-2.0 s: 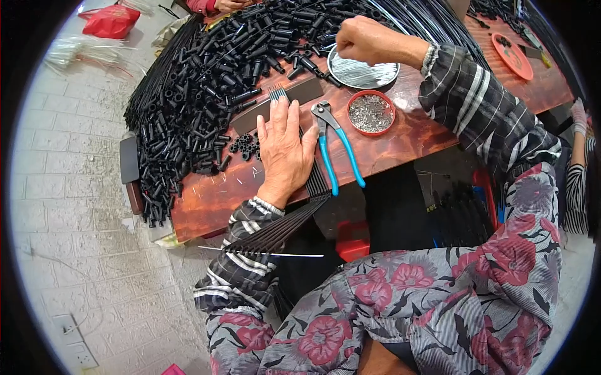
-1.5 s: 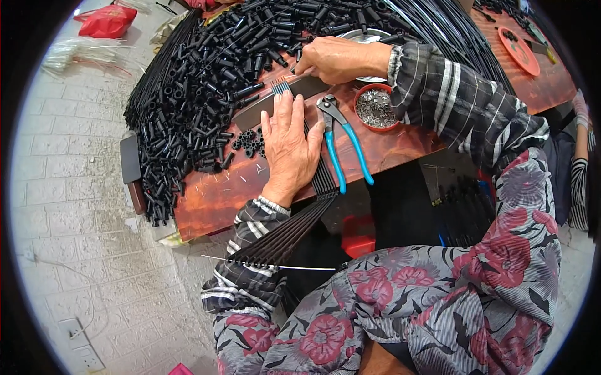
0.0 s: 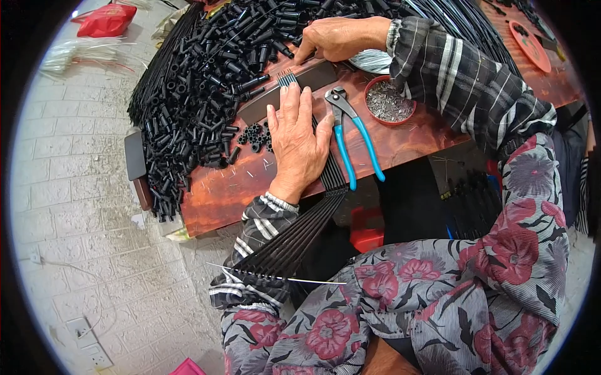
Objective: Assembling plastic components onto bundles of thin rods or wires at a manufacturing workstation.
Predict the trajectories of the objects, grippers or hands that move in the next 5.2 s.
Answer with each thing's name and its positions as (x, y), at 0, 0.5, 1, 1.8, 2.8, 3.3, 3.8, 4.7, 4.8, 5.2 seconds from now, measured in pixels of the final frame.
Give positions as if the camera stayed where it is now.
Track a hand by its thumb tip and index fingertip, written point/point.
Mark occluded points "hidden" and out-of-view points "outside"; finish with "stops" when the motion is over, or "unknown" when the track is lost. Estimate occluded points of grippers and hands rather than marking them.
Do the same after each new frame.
bundle of black umbrella ribs: (332, 195) (333, 194) (333, 193) (333, 193) (318, 188) (261, 120) (289, 114) (242, 140) (241, 143) (258, 160)
thin silver tie wire: (288, 71) (287, 72) (285, 72) (287, 73) hidden hidden hidden (305, 124) (310, 118) hidden
right hand: (326, 61)/(302, 67) (320, 66)/(297, 70) (320, 66)/(297, 70) (320, 66)/(298, 73) (363, 190)/(325, 173) (282, 164)/(308, 139) unknown

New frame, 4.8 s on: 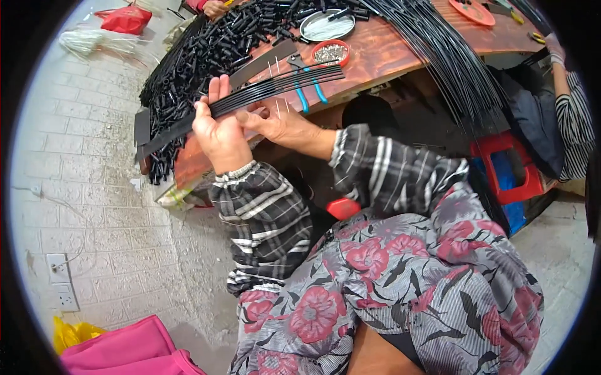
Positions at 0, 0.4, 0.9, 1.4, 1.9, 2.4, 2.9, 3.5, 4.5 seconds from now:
bundle of black umbrella ribs: (235, 100) (245, 101) (311, 148) (289, 145) (282, 145) (336, 209) (336, 218) stops
thin silver tie wire: (282, 84) hidden hidden hidden hidden (278, 131) (276, 143) (284, 140) (287, 134)
left hand: (206, 107)/(217, 98) (258, 114)/(271, 106) (319, 162)/(315, 151) (341, 196)/(341, 189) (181, 80)/(212, 52) (255, 178)/(259, 166) (282, 167)/(282, 158) (271, 168)/(273, 160) (263, 157)/(270, 151)
right hand: (244, 135)/(242, 123) (260, 78)/(258, 82) (274, 99)/(279, 98) (286, 164)/(299, 155) (298, 179)/(288, 171) (295, 168)/(303, 179) (294, 178)/(303, 188) (294, 181)/(303, 191) (298, 174)/(304, 186)

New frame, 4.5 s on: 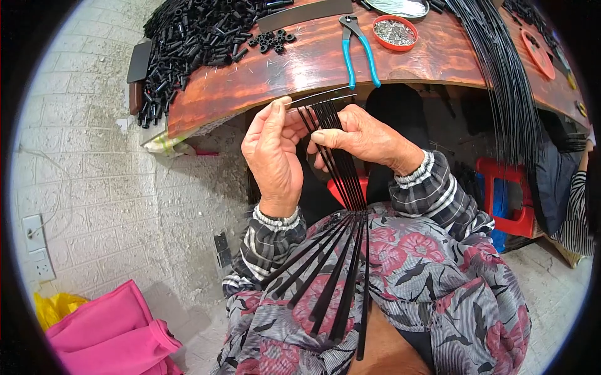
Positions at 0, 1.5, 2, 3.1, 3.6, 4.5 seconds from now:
short black plastic notch cap: hidden hidden (239, 53) (298, 92) (299, 89) (301, 85)
long black plastic runner sleeve: hidden hidden hidden (276, 112) (272, 108) (270, 100)
thin silver tie wire: (321, 93) (342, 97) (333, 92) stops
left hand: (285, 114)/(295, 107) (207, 66)/(202, 64) (255, 62)/(243, 59) (296, 104)/(297, 84) (297, 98)/(300, 80) (297, 93)/(301, 75)
right hand: (323, 143)/(324, 158) (346, 144)/(345, 158) (339, 140)/(336, 156) (331, 141)/(331, 156) stops

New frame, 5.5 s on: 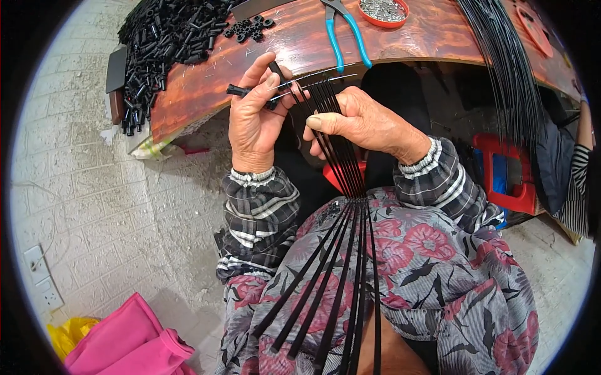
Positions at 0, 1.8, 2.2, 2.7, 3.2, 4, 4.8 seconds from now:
long black plastic runner sleeve: (250, 96) (254, 110) (255, 107) (251, 110) (252, 108) (255, 114) (253, 118)
left hand: (276, 85)/(276, 62) (288, 101)/(285, 72) (281, 88)/(282, 79) (287, 91)/(280, 80) (289, 88)/(279, 76) (281, 92)/(268, 73) (269, 104)/(272, 84)
right hand: (319, 128)/(322, 145) (317, 123)/(322, 139) (310, 126)/(316, 136) (313, 109)/(332, 118) (313, 108)/(328, 111) (308, 107)/(341, 126) (309, 112)/(328, 130)

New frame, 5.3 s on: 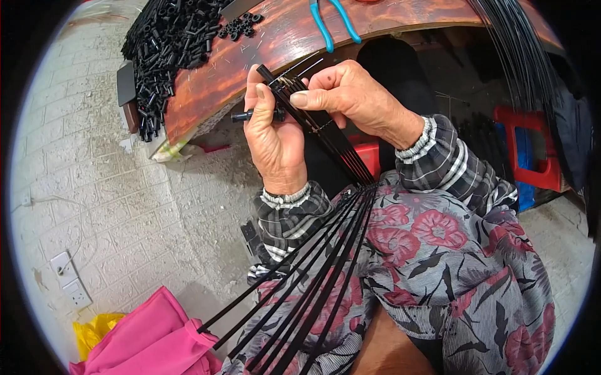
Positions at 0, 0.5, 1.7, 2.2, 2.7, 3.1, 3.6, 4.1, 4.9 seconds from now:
short black plastic notch cap: (268, 76) (264, 79) (278, 75) (281, 74) (277, 77) (278, 78) (280, 85) hidden hidden
long black plastic runner sleeve: (252, 116) (249, 118) (259, 116) (251, 113) (244, 57) (247, 56) (254, 58) (258, 61) (260, 57)
left hand: (264, 100)/(261, 78) (261, 100)/(255, 79) (282, 103)/(267, 76) (258, 106)/(267, 90) (251, 57)/(261, 42) (258, 60)/(265, 42) (261, 64)/(264, 37) (262, 69)/(268, 36) (270, 71)/(275, 35)
right hand: (300, 104)/(327, 118) (303, 106)/(331, 118) (308, 109)/(292, 82) (309, 101)/(293, 87) (308, 105)/(294, 97) (307, 103)/(300, 98) (304, 104)/(298, 98) (306, 102)/(302, 100) (309, 100)/(306, 100)

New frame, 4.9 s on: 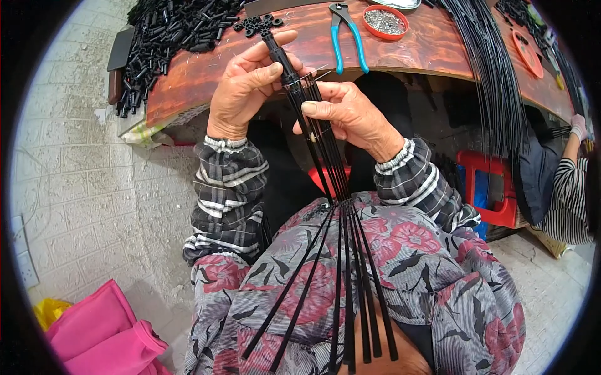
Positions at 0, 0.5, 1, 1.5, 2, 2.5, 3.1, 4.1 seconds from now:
bundle of black umbrella ribs: (340, 201) (340, 200) (342, 199) (344, 197) (344, 197) (352, 190) (348, 196) (304, 135)
long black plastic runner sleeve: (280, 57) (276, 62) (281, 62) (283, 60) (285, 62) (278, 64) (274, 65) (262, 50)
left hand: (287, 72)/(298, 42) (284, 77)/(297, 43) (288, 76)/(293, 40) (296, 102)/(298, 58) (301, 98)/(303, 58) (288, 110)/(277, 60) (284, 113)/(267, 74) (282, 92)/(273, 78)
right hand: (314, 109)/(307, 109) (309, 113)/(299, 107) (310, 110)/(299, 105) (314, 107)/(303, 105) (315, 107)/(304, 102) (310, 115)/(293, 96) (307, 119)/(290, 109) (290, 104)/(284, 64)

